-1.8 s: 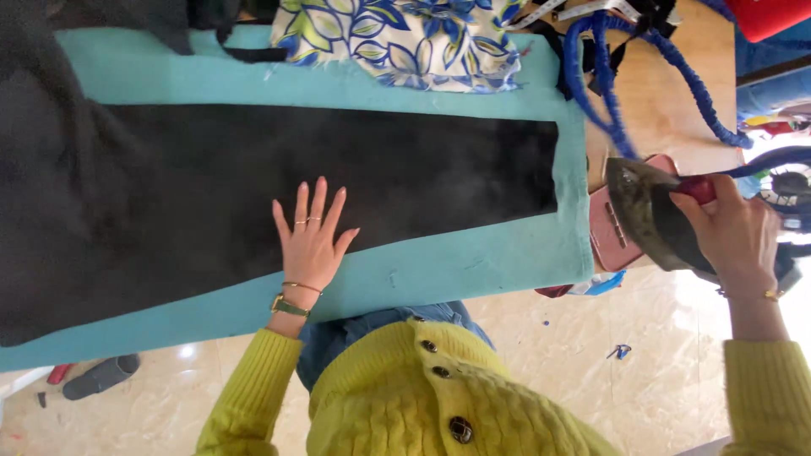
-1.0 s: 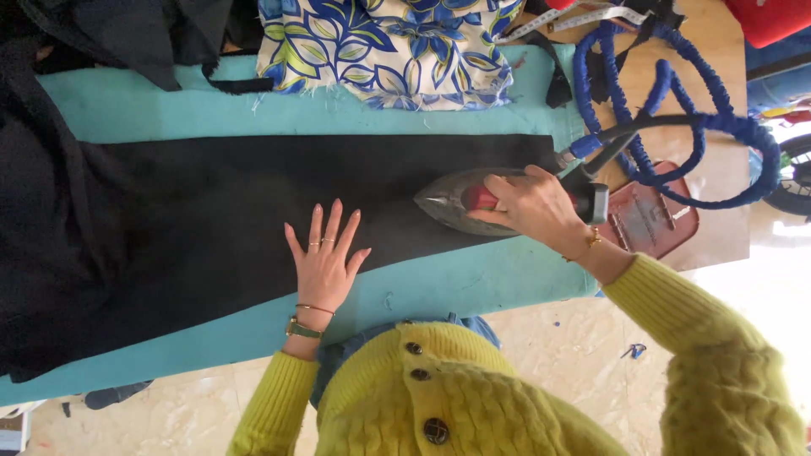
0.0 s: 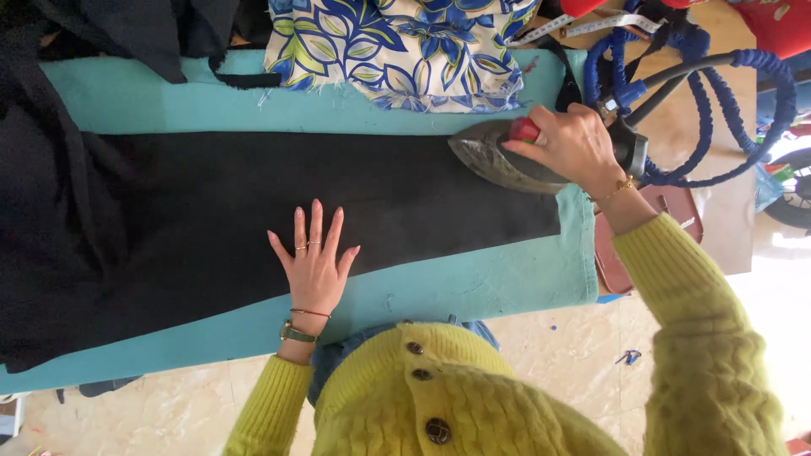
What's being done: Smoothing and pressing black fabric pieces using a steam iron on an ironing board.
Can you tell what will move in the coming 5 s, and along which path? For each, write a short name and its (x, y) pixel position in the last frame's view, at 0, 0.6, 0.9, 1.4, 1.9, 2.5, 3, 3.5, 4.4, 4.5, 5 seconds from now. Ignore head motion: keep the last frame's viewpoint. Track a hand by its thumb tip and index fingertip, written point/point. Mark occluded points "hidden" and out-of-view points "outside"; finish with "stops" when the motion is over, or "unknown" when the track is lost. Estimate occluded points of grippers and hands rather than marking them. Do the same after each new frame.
steam iron with red-tipped handle: (532, 155) (532, 212) (452, 191) (390, 149) (418, 213) (261, 226) (163, 166) (205, 214) (163, 260) (166, 257) (236, 219)
left hand: (356, 245)/(343, 210) (317, 244)/(298, 211) (288, 248)/(260, 217) (248, 255)/(210, 235) (220, 258)/(182, 238) (138, 222)/(122, 211) (119, 233)/(88, 225) (122, 228)/(96, 228) (108, 329)/(56, 327) (112, 327)/(57, 327) (110, 330)/(63, 327)
right hand: (507, 148)/(542, 130) (512, 230)/(538, 199) (423, 205)/(444, 165) (360, 141)/(381, 107) (412, 217)/(419, 187) (245, 234)/(247, 202) (112, 157)/(120, 116) (189, 227)/(196, 192) (155, 282)/(138, 249) (161, 278)/(144, 246) (223, 227)/(228, 189)

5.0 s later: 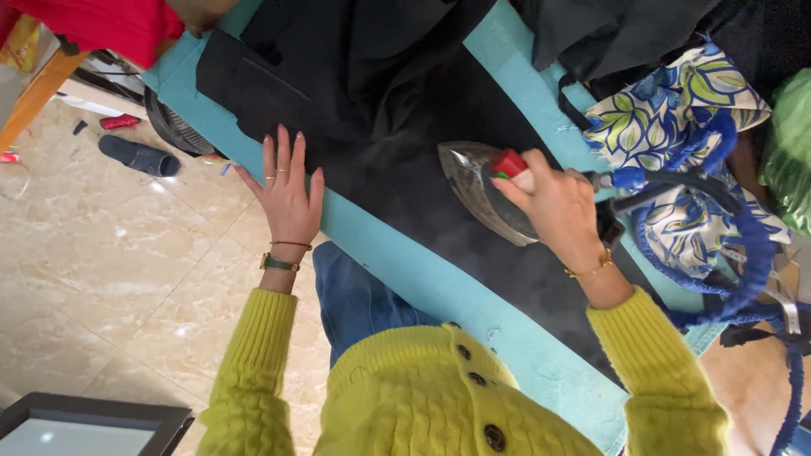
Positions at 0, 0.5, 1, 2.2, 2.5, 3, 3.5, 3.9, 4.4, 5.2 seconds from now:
steam iron with red-tipped handle: (509, 190) (511, 151) (507, 120) (523, 115) (539, 185) (525, 240) (512, 249) (566, 205) (532, 156) (514, 268)
left hand: (321, 164)/(303, 132) (310, 168)/(304, 137) (382, 183)/(384, 161) (439, 223)/(440, 183) (438, 223)/(439, 181) (403, 218)/(384, 172) (389, 207)/(367, 166) (388, 203)/(365, 166) (377, 204)/(359, 171) (414, 173)/(425, 138)
right hand: (495, 186)/(528, 169) (499, 126)/(536, 118) (495, 81)/(531, 86) (509, 65)/(544, 70) (526, 165)/(556, 162) (508, 243)/(535, 231) (487, 259)/(516, 245) (550, 192)/(588, 184) (522, 134)/(555, 132) (489, 270)/(518, 260)

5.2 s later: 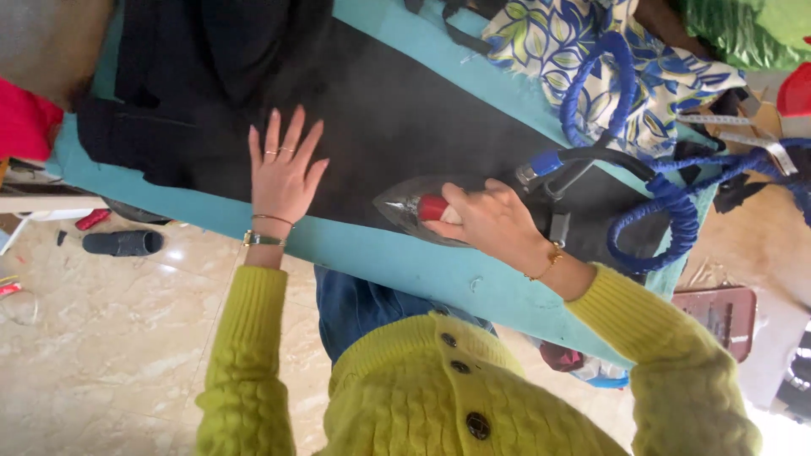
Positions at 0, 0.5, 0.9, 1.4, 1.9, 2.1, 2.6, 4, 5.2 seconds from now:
steam iron with red-tipped handle: (452, 213) (575, 238) (570, 196) (480, 90) (508, 148) (540, 194) (684, 305) (656, 245) (668, 257)
left hand: (329, 159)/(323, 122) (331, 157)/(324, 118) (330, 156)/(322, 116) (329, 159)/(319, 119) (330, 158)/(319, 117) (329, 157)/(315, 116) (333, 157)/(319, 114) (388, 169)/(377, 126) (386, 167)/(370, 125)
right hand: (429, 225)/(454, 204) (561, 251)/(592, 231) (557, 192)/(591, 176) (451, 68)/(487, 50) (486, 140)/(517, 125) (520, 194)/(549, 172) (705, 278)/(718, 280) (642, 242)/(678, 237) (657, 257)/(692, 259)

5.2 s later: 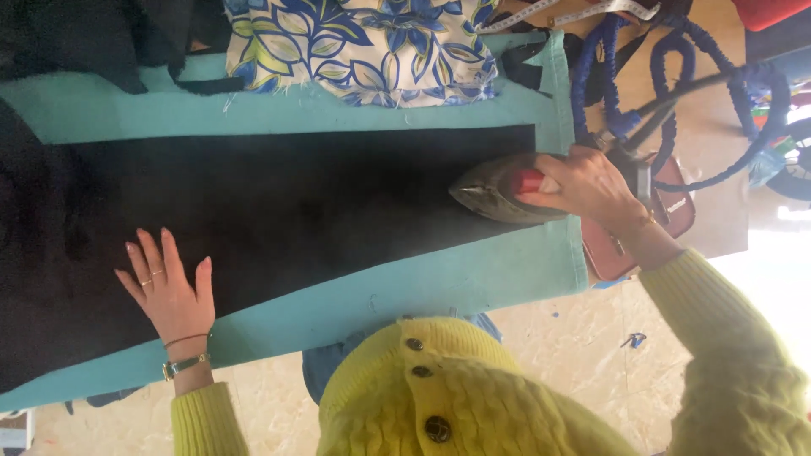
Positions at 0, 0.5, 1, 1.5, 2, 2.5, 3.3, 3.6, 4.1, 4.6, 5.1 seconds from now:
steam iron with red-tipped handle: (532, 189) (468, 202) (385, 141) (381, 145) (387, 144) (350, 210) (153, 292) (197, 296) (295, 278) (237, 299) (411, 246)
left hand: (205, 259)/(163, 231) (180, 271)/(140, 250) (175, 275)/(137, 253) (193, 283)/(151, 265) (290, 326)/(257, 299) (286, 331)/(256, 306) (284, 331)/(258, 309) (267, 337)/(252, 319) (158, 363)/(126, 340) (150, 362)/(113, 346) (151, 363)/(112, 348)
right hand: (522, 194)/(555, 180) (456, 212)/(478, 177) (355, 126)/(383, 94) (355, 126)/(388, 97) (364, 120)/(394, 93) (341, 219)/(351, 184) (131, 310)/(122, 275) (186, 318)/(177, 281) (290, 296)/(299, 267) (223, 322)/(218, 291) (407, 258)/(423, 233)

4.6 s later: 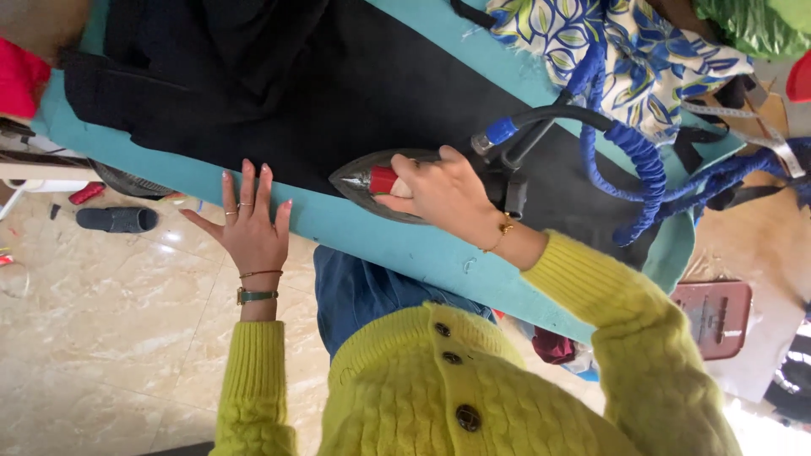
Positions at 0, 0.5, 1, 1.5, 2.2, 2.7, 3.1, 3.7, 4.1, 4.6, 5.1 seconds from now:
steam iron with red-tipped handle: (411, 186) (555, 232) (512, 162) (399, 66) (448, 53) (532, 123) (441, 51) (543, 120) (586, 142) stops
left hand: (290, 196)/(267, 163) (287, 197)/(264, 164) (282, 197)/(262, 163) (276, 197)/(260, 168) (274, 195)/(259, 167) (273, 198)/(264, 166) (273, 200)/(263, 165) (273, 202)/(263, 169) (274, 201)/(265, 168) (337, 206)/(315, 172) (485, 262)/(497, 226)
right hand: (382, 199)/(404, 169) (544, 240)/(574, 227) (495, 158)/(530, 140) (363, 44)/(401, 23) (425, 15)/(463, 4) (523, 112)/(557, 99) (420, 31)/(453, 6) (529, 109)/(558, 90) (579, 135)/(611, 116) (577, 129)/(613, 113) (572, 128)/(613, 116)

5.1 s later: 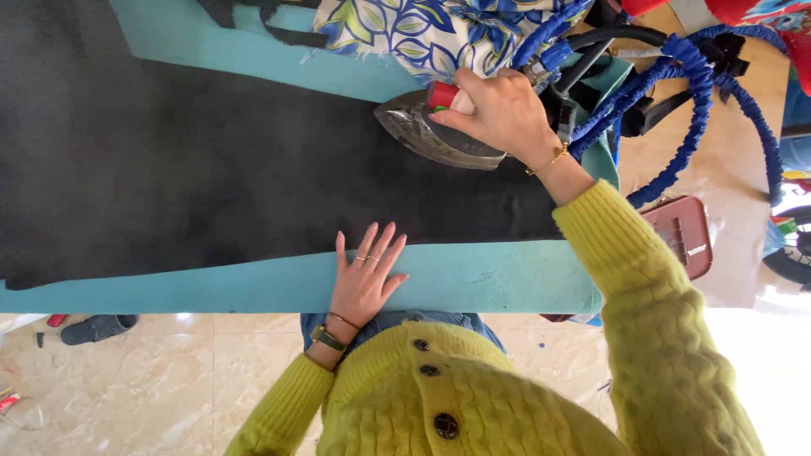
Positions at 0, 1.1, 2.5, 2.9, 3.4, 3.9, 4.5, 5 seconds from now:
steam iron with red-tipped handle: (454, 127) (482, 138) (553, 139) (556, 139) (542, 188) (492, 212) (494, 217) (499, 257)
left hand: (409, 273)/(405, 236) (403, 272)/(406, 241) (405, 269)/(402, 237) (403, 270)/(406, 238) (388, 257)/(382, 225) (230, 187)/(199, 151) stops
right hand: (433, 119)/(469, 92) (464, 127)/(482, 98) (542, 136)/(574, 119) (546, 138)/(569, 119) (532, 195)/(557, 177) (469, 224)/(502, 211) (474, 227)/(503, 208) (474, 272)/(507, 258)

